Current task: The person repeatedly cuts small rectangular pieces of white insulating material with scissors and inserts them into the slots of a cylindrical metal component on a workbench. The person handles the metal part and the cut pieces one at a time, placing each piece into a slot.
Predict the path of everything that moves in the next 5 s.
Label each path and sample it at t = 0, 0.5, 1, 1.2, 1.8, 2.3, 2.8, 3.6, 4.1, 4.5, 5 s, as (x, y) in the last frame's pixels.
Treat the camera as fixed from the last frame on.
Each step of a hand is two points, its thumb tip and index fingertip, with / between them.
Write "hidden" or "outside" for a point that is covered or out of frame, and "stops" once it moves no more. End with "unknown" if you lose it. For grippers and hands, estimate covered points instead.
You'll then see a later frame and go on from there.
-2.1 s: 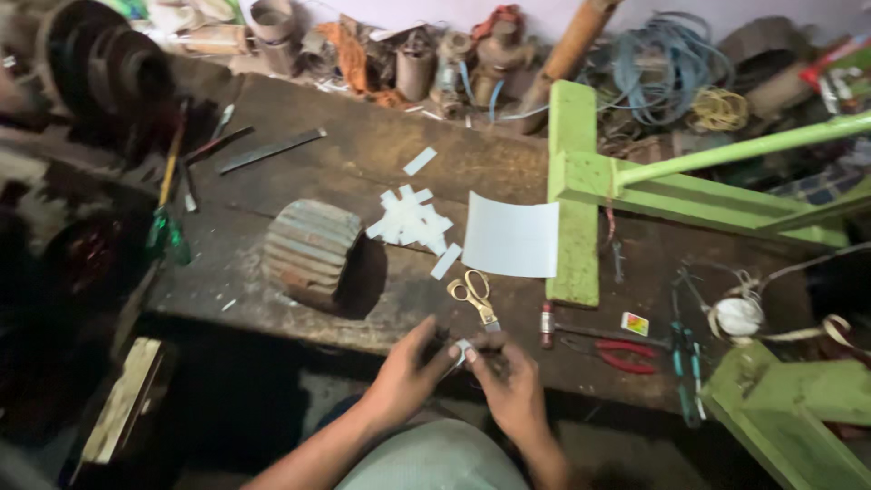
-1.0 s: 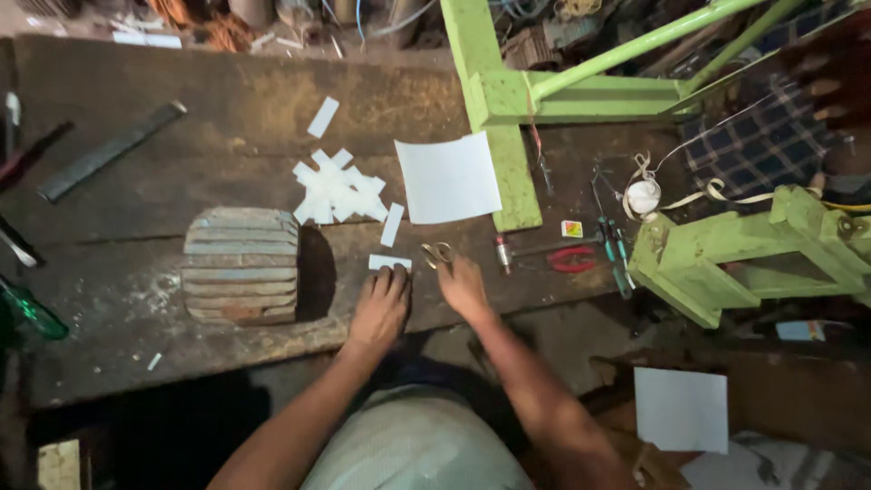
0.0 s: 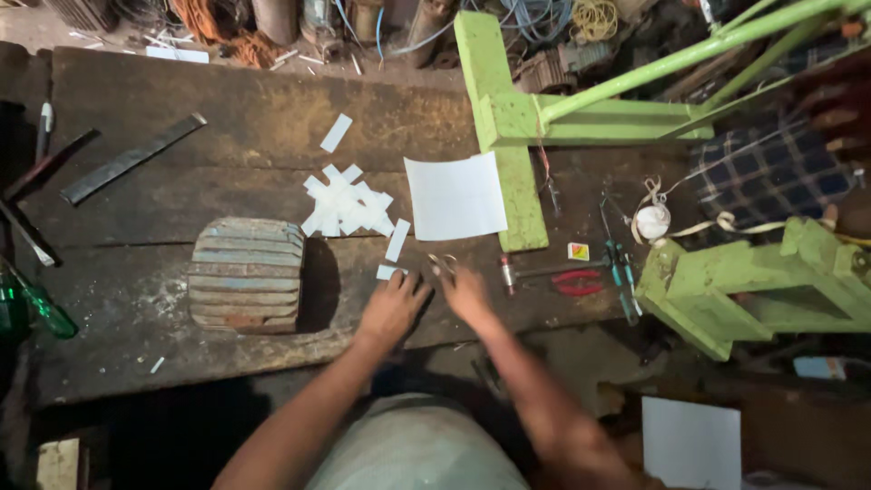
gold-handled scissors: (448, 272) (472, 304) (461, 282) (433, 285) (430, 284) (462, 268) stops
white insulating strip: (392, 274) (432, 305) (391, 273) (400, 273) (401, 272) (406, 294) (332, 300) (307, 289) (293, 283) hidden hidden
left hand: (415, 299)/(430, 278) (424, 293)/(408, 293) (425, 285)/(425, 277) (413, 311)/(419, 284) (413, 309)/(422, 287) (387, 294)/(388, 276) (303, 333)/(290, 320) (286, 377)/(272, 369) (252, 374)/(241, 364) (219, 359)/(204, 352) (245, 370)/(233, 362)
right hand: (436, 268)/(445, 264) (435, 300)/(443, 309) (450, 274)/(454, 262) (434, 291)/(440, 278) (442, 282)/(437, 263) (409, 302)/(411, 270) (323, 310)/(321, 293) (297, 287)/(297, 252) (310, 298)/(306, 270) (309, 293)/(304, 277) (305, 307)/(301, 284)

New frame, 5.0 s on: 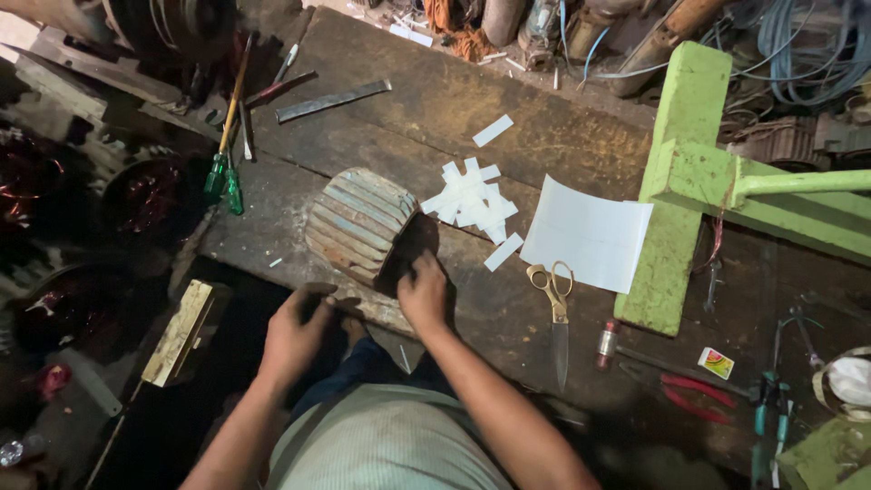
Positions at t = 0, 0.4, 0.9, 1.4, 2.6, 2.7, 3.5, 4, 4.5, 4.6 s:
white insulating strip: (502, 252) (502, 252) (465, 326) (456, 342) (492, 345) (485, 345) (459, 348) (486, 354) (484, 357) (492, 356)
left hand: (330, 301)/(327, 290) (355, 310)/(352, 299) (437, 344)/(438, 327) (468, 325)/(461, 306) (466, 348)/(464, 329) (465, 361)/(474, 332) (468, 345)/(473, 325) (495, 346)/(499, 335) (487, 354)/(493, 341) (490, 351)/(496, 338)
right hand: (402, 275)/(408, 255) (438, 266)/(445, 251) (478, 358)/(475, 342) (486, 333)/(488, 319) (538, 349)/(542, 343) (531, 354)/(536, 347) (494, 362)/(498, 351) (526, 355)/(531, 353) (506, 373)/(508, 364) (509, 367)/(511, 362)

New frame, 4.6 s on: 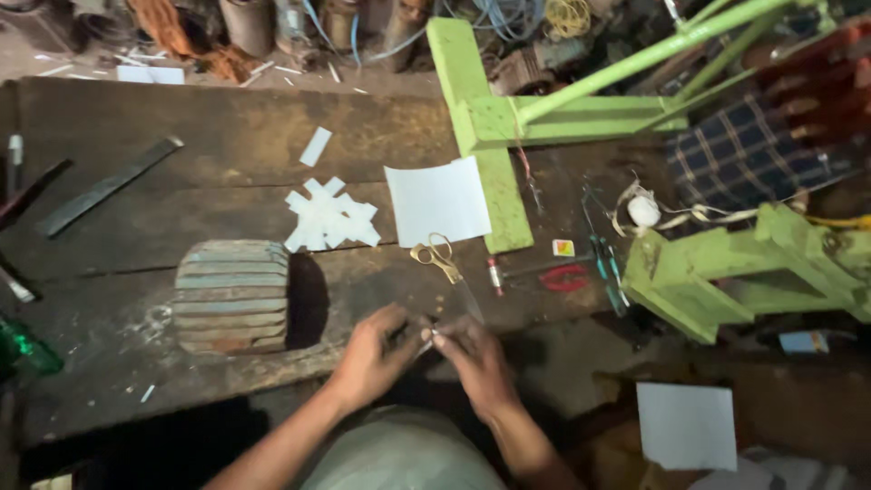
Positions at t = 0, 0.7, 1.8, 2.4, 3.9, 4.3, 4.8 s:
gold-handled scissors: (452, 272) (431, 297) (478, 296) (466, 286) (461, 279) stops
white insulating strip: (429, 340) (398, 284) (436, 293) (392, 270) (353, 325) (311, 297) (309, 293)
left hand: (421, 338)/(420, 324) (408, 330)/(413, 289) (440, 326)/(433, 307) (427, 296)/(430, 285) (342, 325)/(329, 314) (285, 372)/(270, 357) (268, 408)/(253, 394)
right hand: (440, 341)/(439, 336) (428, 301)/(432, 280) (445, 298)/(445, 291) (451, 285)/(466, 277) (363, 332)/(357, 313) (302, 308)/(297, 284) (299, 294)/(293, 273)

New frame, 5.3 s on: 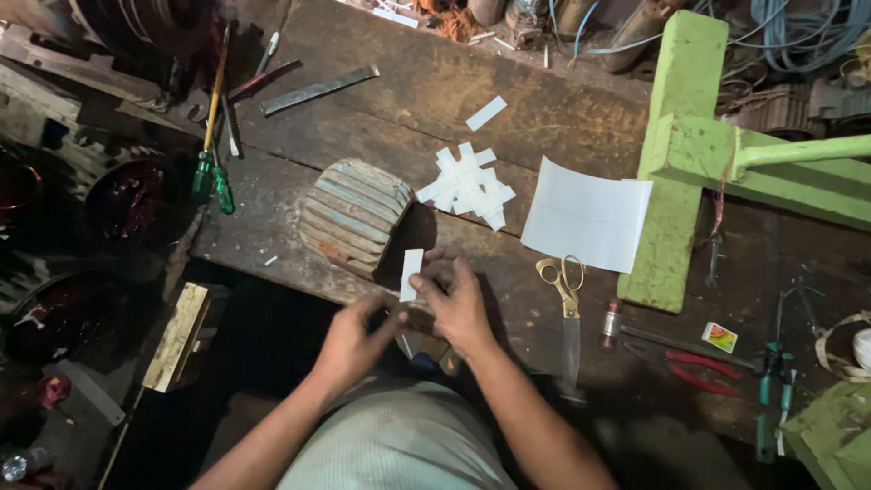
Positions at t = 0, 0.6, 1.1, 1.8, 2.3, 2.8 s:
white insulating strip: (411, 275) (411, 298) (400, 286) hidden hidden hidden
left hand: (403, 317)/(396, 303) (395, 300)/(394, 294) (366, 291)/(360, 280) (343, 314)/(340, 300) (333, 307)/(323, 287) (297, 210)/(300, 202)
right hand: (412, 283)/(426, 259) (427, 297)/(419, 286) (395, 294)/(396, 270) (390, 243)/(392, 231) (401, 254)/(408, 245) (398, 257)/(404, 235)

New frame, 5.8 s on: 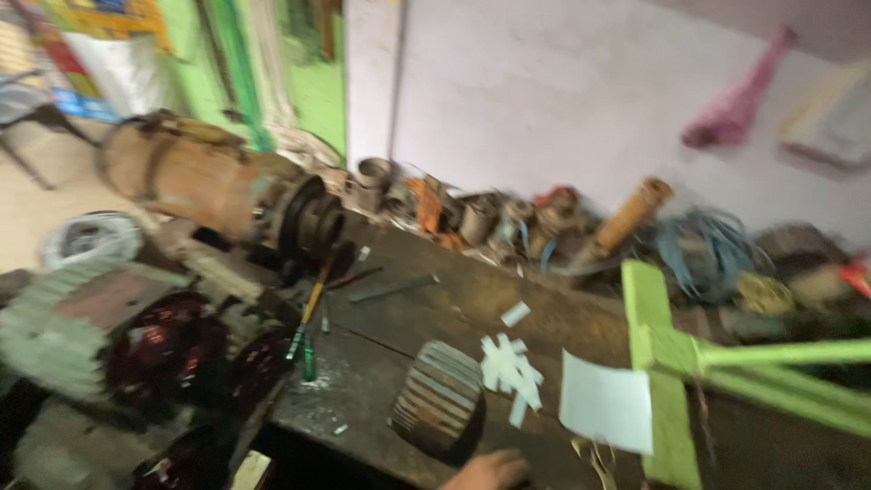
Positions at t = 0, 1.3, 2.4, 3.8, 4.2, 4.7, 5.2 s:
gold-handled scissors: (603, 471) (603, 471) (591, 486) outside outside (556, 481) (558, 483)
white insulating strip: hidden outside (546, 455) outside (545, 477) (533, 452) (536, 451)
left hand: (522, 482)/(529, 461) outside/(518, 477) outside/(560, 481) outside/(530, 476) (560, 465)/(560, 450) outside/(544, 470) outside/(547, 471)
right hand: (530, 485)/(533, 466) outside (576, 489)/(597, 467) outside outside/(585, 489) (550, 486)/(557, 479) outside/(565, 470)

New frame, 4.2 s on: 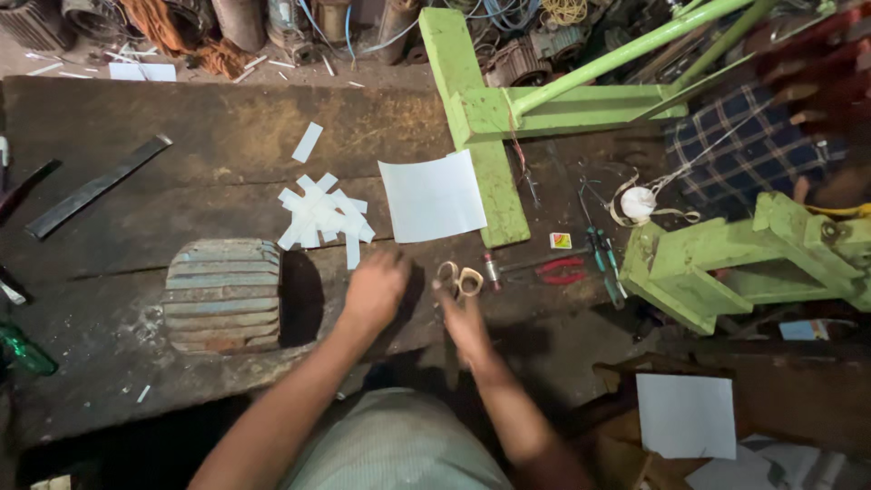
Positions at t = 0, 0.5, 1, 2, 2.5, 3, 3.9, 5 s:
gold-handled scissors: (455, 299) (417, 287) (420, 285) (450, 272) stops
white insulating strip: (405, 292) (387, 276) (390, 273) (355, 315) (309, 295) (302, 293) (291, 289) (306, 292)
left hand: (412, 279)/(409, 265) (390, 319)/(402, 286) (397, 311)/(406, 285) (336, 327)/(328, 322) (285, 357)/(272, 354) (266, 386)/(260, 388) (247, 384)/(235, 382) (262, 372)/(259, 372)
right hand: (439, 285)/(444, 278) (415, 291)/(420, 280) (428, 288)/(424, 269) (358, 313)/(347, 295) (301, 304)/(297, 283) (282, 290)/(286, 274) (299, 293)/(289, 274) (297, 296)/(290, 269)

